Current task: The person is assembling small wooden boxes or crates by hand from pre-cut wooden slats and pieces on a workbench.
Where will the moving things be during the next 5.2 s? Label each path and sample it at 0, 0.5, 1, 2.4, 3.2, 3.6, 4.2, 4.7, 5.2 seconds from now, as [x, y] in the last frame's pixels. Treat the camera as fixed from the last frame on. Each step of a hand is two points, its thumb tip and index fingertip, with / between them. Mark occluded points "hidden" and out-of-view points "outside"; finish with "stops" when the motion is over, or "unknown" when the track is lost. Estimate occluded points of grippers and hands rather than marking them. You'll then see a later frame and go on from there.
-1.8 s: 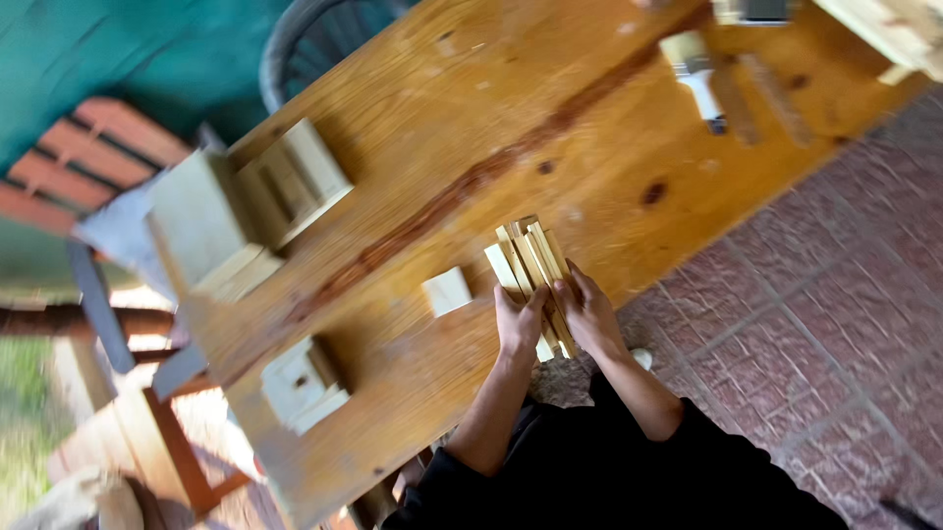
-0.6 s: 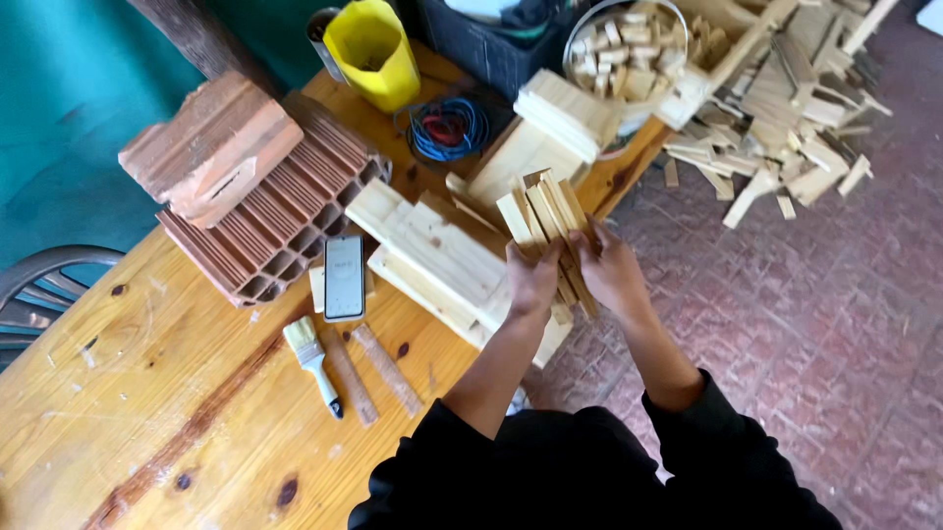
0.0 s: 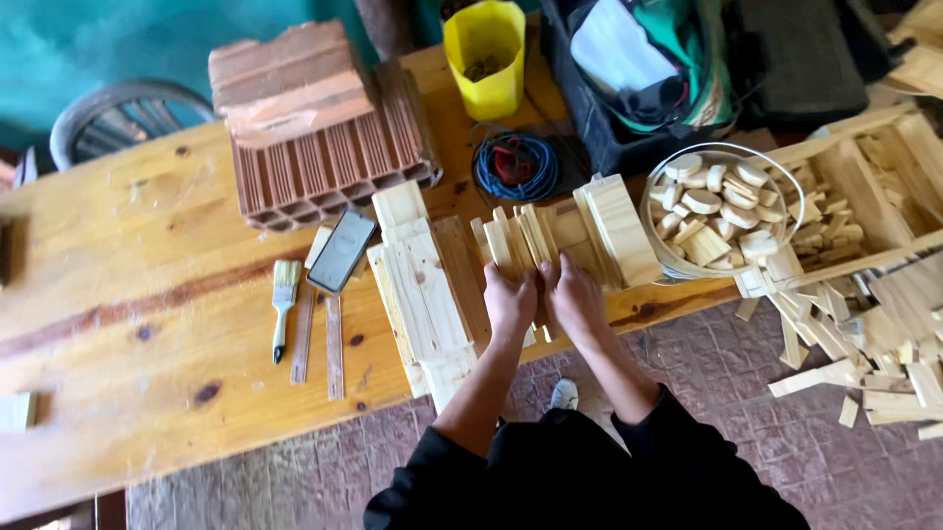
bundle of wooden slats: [523, 262] [522, 260] [524, 260] [525, 262] [546, 255] [545, 255] [552, 252] [555, 246] [608, 243]
wide wooden slat: hidden hidden hidden hidden hidden [536, 271] [536, 271] [536, 271] [543, 251]
left hand: [533, 268]/[510, 267] [524, 272]/[495, 260] [529, 273]/[492, 254] [540, 269]/[497, 245] [446, 292]/[405, 265] [435, 290]/[401, 277] [433, 291]/[412, 287] [478, 306]/[473, 296] [554, 291]/[528, 266]
right hand: [543, 265]/[559, 256] [538, 262]/[558, 242] [529, 264]/[561, 240] [547, 279]/[569, 244] [540, 276]/[564, 238] [538, 274]/[568, 237] [543, 267]/[573, 236] [541, 268]/[573, 236] [594, 267]/[629, 230]

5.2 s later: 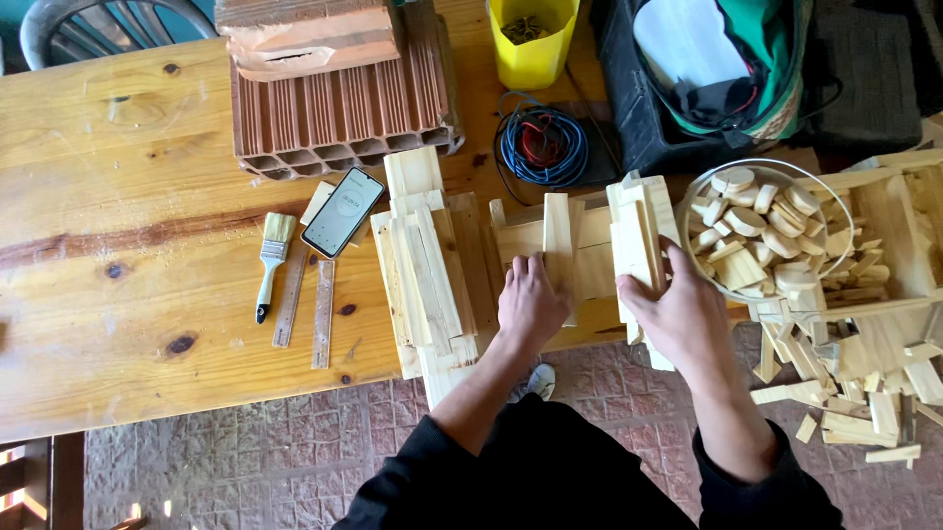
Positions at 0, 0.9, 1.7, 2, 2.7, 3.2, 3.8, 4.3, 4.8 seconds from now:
bundle of wooden slats: [637, 258] [695, 240] [613, 305] [612, 324] [622, 334] [626, 330] [625, 325] [626, 313] [594, 300]
wide wooden slat: [558, 250] [610, 244] [604, 234] stops
thin wooden slat: [491, 260] [491, 260] [491, 260] [509, 297] [536, 293] [572, 267] [569, 261] stops
left hand: [563, 293]/[539, 262] [594, 284]/[589, 246] [502, 343]/[524, 339] [501, 337]/[522, 333] [523, 353]/[541, 363] [585, 339]/[573, 348] [567, 309]/[555, 298] [579, 308]/[568, 287] [454, 288]/[417, 272]
right hand: [620, 283]/[660, 247] [676, 256]/[714, 230] [606, 324]/[628, 285] [605, 344]/[622, 307] [615, 353]/[631, 323] [618, 351]/[639, 318] [622, 342]/[640, 310] [618, 339]/[639, 302] [587, 326]/[609, 287]

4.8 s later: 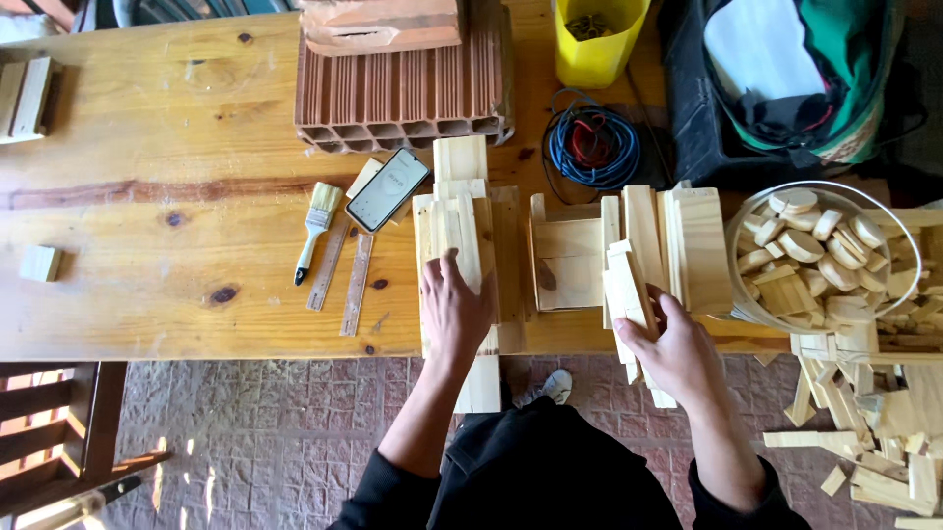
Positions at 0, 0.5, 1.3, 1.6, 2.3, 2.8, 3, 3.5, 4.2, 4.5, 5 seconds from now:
bundle of wooden slats: [629, 302] [646, 297] [680, 322] [671, 318] [648, 308] [660, 314] [659, 311] [647, 291] [660, 296] [669, 302] [660, 296]
small bunch of wooden slats: [458, 253] [516, 242] [584, 272] [583, 269] [583, 263] [582, 262] [580, 260] [583, 260] [594, 275] stops
left hand: [488, 271]/[454, 251] [535, 274]/[500, 249] [578, 363]/[592, 308] [590, 354]/[589, 303] [601, 349]/[604, 283] [613, 342]/[622, 277] [615, 338]/[622, 275] [602, 289]/[571, 248] [620, 215]/[610, 189] [613, 220]/[602, 198] [607, 206]/[590, 176]
right hand: [619, 327]/[646, 291] [632, 317]/[665, 282] [666, 346]/[695, 312] [657, 339]/[685, 308] [632, 328]/[666, 301] [644, 331]/[678, 304] [648, 325]/[682, 298] [631, 308]/[663, 283] [641, 320]/[677, 288] stops

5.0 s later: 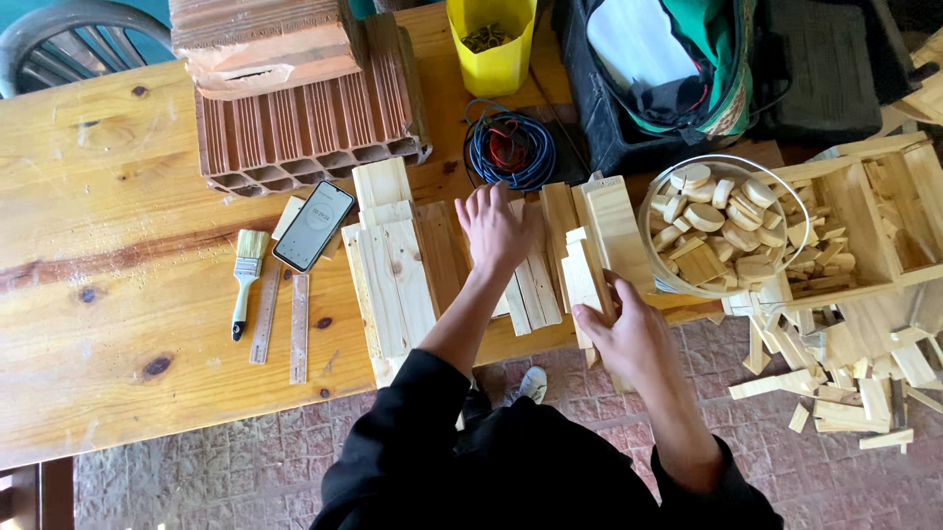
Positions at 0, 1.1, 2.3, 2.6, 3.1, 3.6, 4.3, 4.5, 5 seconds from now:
bundle of wooden slats: [589, 289] [545, 247] [543, 246] [544, 247] [539, 250] [541, 252] [545, 239] [548, 241] [554, 230]
left hand: [528, 211]/[507, 184] [501, 270]/[495, 271] [494, 266]/[495, 280] [497, 267]/[497, 281] [490, 262]/[492, 271] [505, 259]/[500, 263] [494, 255]/[495, 266] [498, 263]/[503, 275] [501, 268]/[503, 276]
right hand: [580, 315]/[607, 278] [529, 263]/[558, 238] [531, 260]/[564, 229] [531, 264]/[562, 232] [517, 259]/[558, 237] [522, 263]/[560, 241] [528, 253]/[561, 227] [524, 250]/[555, 226] [548, 248]/[568, 223]

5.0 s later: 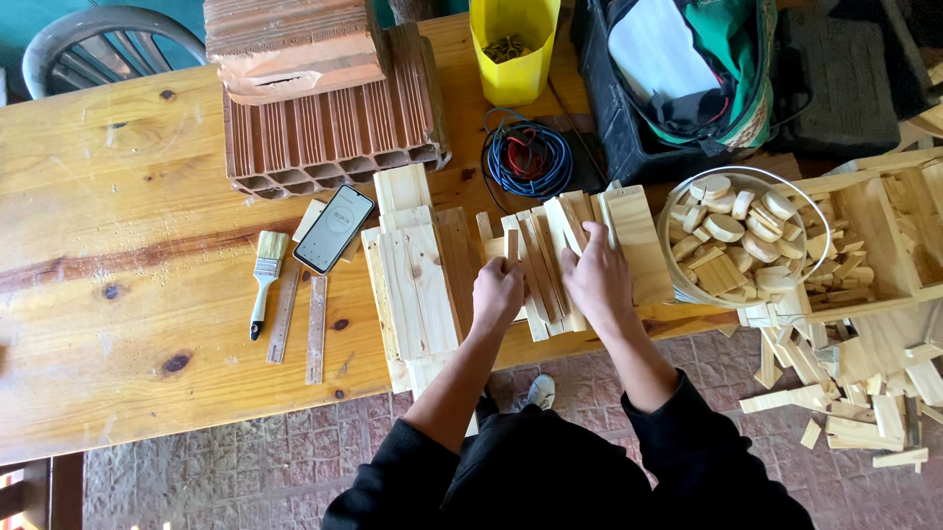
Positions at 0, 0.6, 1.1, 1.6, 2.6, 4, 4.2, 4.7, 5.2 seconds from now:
bundle of wooden slats: [572, 236] [564, 235] [557, 243] [541, 253] [561, 247] [555, 249] [548, 249] [548, 249] [571, 234]
left hand: [518, 272]/[520, 280] [520, 270]/[514, 260] [524, 267]/[518, 262] [523, 268]/[516, 258] [521, 278]/[516, 272] [512, 259]/[512, 264] [514, 260]/[506, 258] [517, 268]/[511, 260] [511, 253]/[518, 257]
right hand: [565, 253]/[586, 228] [561, 250]/[579, 226] [550, 256]/[566, 246] [537, 266]/[557, 258] [556, 267]/[578, 259] [554, 263]/[569, 262] [538, 263]/[555, 248] [539, 268]/[548, 254] [568, 247]/[574, 243]

